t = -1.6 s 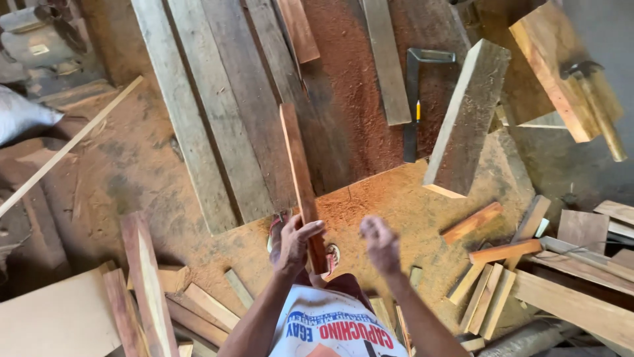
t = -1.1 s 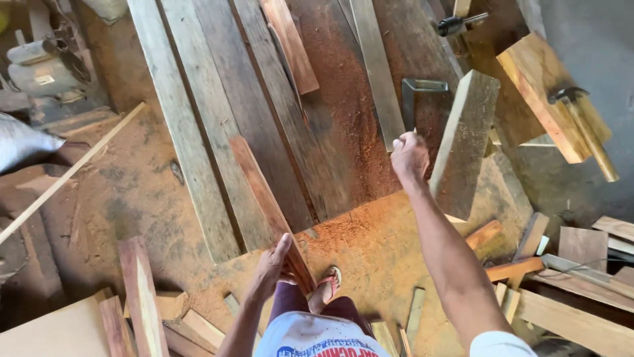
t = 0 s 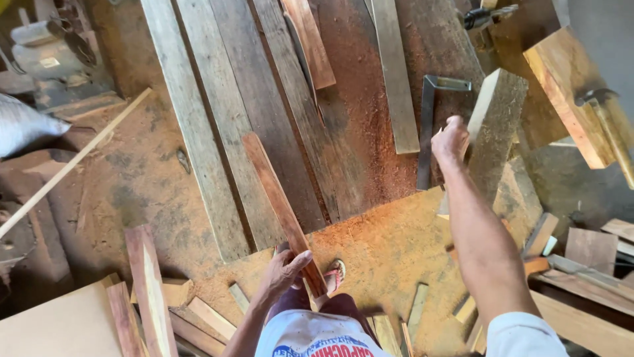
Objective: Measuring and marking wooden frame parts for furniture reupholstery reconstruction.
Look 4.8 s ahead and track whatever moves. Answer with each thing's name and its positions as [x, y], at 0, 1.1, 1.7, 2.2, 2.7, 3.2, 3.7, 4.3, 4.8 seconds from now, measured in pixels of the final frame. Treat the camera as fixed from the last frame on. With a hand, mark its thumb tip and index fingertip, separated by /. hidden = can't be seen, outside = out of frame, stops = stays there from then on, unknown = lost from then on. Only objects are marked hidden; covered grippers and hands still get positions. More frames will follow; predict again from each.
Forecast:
narrow reddish-brown wood strip: [284, 214] [284, 213] [281, 215] [281, 215] [281, 215] [291, 215] [405, 322] [451, 328] [535, 281]
metal try square: [427, 117] [434, 141] [171, 246] [172, 199] [172, 201] [221, 234] [321, 290] [371, 292] [416, 327]
left hand: [307, 254]/[306, 263] [306, 268]/[301, 273] [218, 214]/[226, 217] [215, 181]/[215, 185] [217, 179]/[216, 186] [230, 206]/[238, 215] [320, 291]/[318, 303] [368, 297]/[355, 308] [420, 322]/[412, 334]
right hand: [441, 134]/[446, 125] [437, 225]/[428, 235] [276, 191]/[280, 174] [256, 186]/[258, 163] [252, 185]/[257, 163] [307, 267]/[320, 242] [400, 351]/[410, 348] [444, 327]/[443, 334] [500, 302]/[498, 311]

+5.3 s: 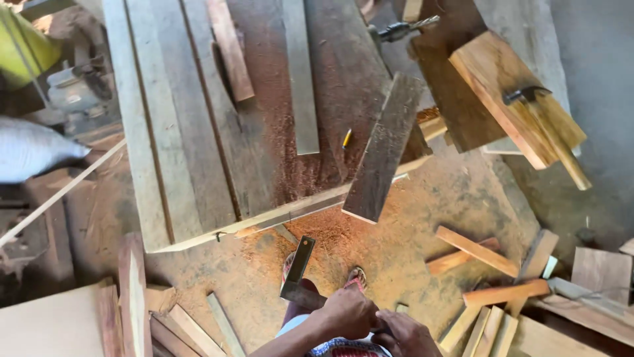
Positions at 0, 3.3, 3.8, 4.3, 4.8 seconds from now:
metal try square: [307, 298] [285, 286] [286, 350] outside outside
flat orange-brown wood offcut: [230, 48] outside [269, 270] [222, 316] [222, 316]
left hand: [370, 327]/[365, 324] [288, 299]/[297, 309] [291, 355]/outside outside [267, 356]/[268, 345]
right hand: [379, 340]/[380, 315] [296, 57]/[307, 59] [241, 288]/[253, 277] outside/[256, 350] [294, 348]/[304, 323]

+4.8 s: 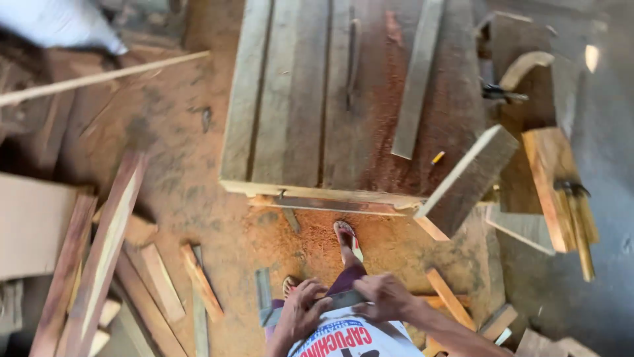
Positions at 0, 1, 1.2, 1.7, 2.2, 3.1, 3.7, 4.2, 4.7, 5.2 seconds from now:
metal try square: [322, 305] [489, 92] stops
small thin reddish wood scrap: [393, 28] [393, 28] [393, 28] [439, 56] hidden hidden hidden hidden hidden hidden
thick wood block with dark weathered face: [467, 181] [467, 181] [467, 181] [467, 181] [467, 181] [486, 209] [361, 182] [321, 158] [327, 154] [348, 154]
right hand: [351, 311]/[364, 293] [433, 72]/[433, 76] [416, 49]/[417, 55] [420, 67]/[425, 70] [361, 257]/[362, 260] [458, 251]/[484, 257] [379, 243]/[378, 224] [345, 214]/[323, 206] [350, 208]/[322, 201] [363, 207]/[334, 207]

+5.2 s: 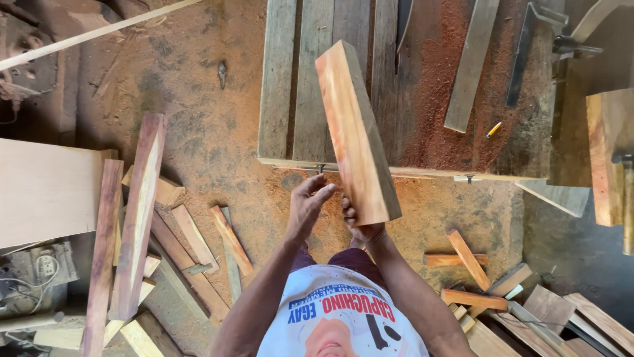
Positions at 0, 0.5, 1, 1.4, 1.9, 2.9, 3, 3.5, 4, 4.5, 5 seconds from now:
thick wood block with dark weathered face: [357, 134] [356, 126] [349, 138] [322, 175] [327, 120] [349, 110] [355, 115] [354, 100] stops
long flat grey board: [473, 60] [473, 60] [473, 60] [473, 60] [473, 60] [473, 60] [475, 56] [492, 96] [337, 121] [328, 118] [332, 119]
left hand: [331, 187]/[324, 174] [348, 156]/[353, 156] [347, 166]/[335, 163] [294, 198]/[295, 162] [328, 186]/[322, 171] [304, 166]/[321, 173] [305, 169]/[318, 176] [310, 167]/[294, 161] [345, 116]/[301, 91] [332, 128]/[302, 98] [333, 117]/[312, 85]
right hand: [375, 193]/[344, 194] [375, 186]/[343, 188] [327, 209]/[322, 218] [341, 162]/[355, 134] [327, 147]/[329, 150] [434, 116]/[465, 102] [440, 116]/[467, 105] [447, 194]/[442, 207] [348, 241]/[350, 237] [338, 243]/[341, 249] [337, 236]/[334, 246]

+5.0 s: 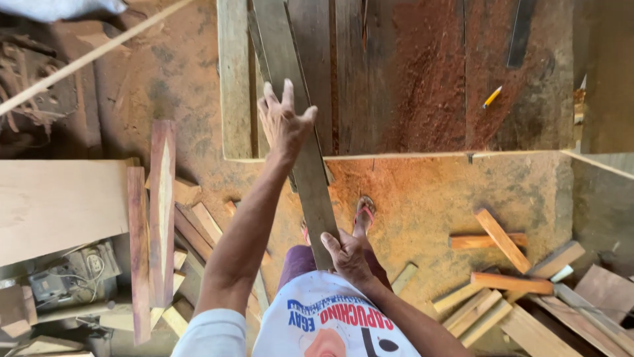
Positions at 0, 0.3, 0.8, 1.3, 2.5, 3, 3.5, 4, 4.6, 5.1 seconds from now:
short yellow pencil: [492, 97] [492, 97] [492, 97] [492, 97] [308, 22] [294, 7] [323, 129] hidden hidden hidden
long flat grey board: [296, 119] [294, 120] [294, 116] [298, 116] [301, 111] [297, 109] [305, 121] [311, 120] [483, 84] [465, 62]
left hand: [313, 111]/[285, 79] [302, 104]/[285, 74] [304, 110]/[288, 82] [303, 109]/[290, 83] [302, 143]/[298, 86] [298, 139]/[295, 85] [299, 132]/[299, 82] [314, 139]/[306, 80] outside/[376, 346] unknown
right hand: [326, 237]/[325, 247] [325, 234]/[325, 243] [326, 239]/[323, 249] [328, 238]/[323, 246] [318, 25]/[313, 25] [306, 8]/[301, 10] [337, 139]/[330, 136] [360, 227]/[357, 235] [483, 198]/[482, 203] [546, 120]/[545, 112]

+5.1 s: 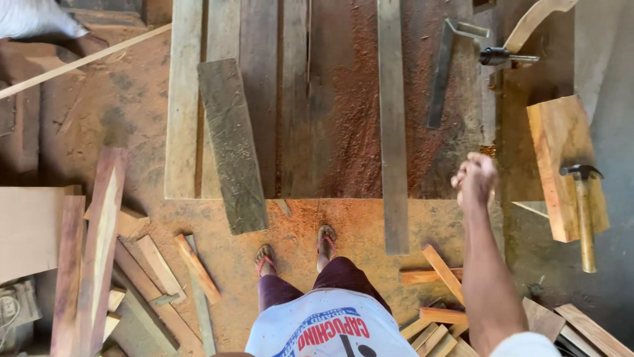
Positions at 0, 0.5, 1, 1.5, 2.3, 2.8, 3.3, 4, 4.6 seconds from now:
metal try square: [442, 65] [442, 65] [446, 69] [424, 121] [133, 106] [139, 78] [135, 78] [131, 75] [129, 75]
short yellow pencil: hidden hidden hidden hidden [281, 255] [274, 277] [254, 141] [235, 98] [236, 97]
right hand: [467, 165]/[466, 158] [432, 114]/[442, 107] [437, 110]/[453, 100] [447, 167]/[446, 167] [287, 241]/[282, 247] [279, 278]/[282, 283] [263, 145]/[261, 151] [243, 104]/[243, 100] [246, 101]/[246, 106]

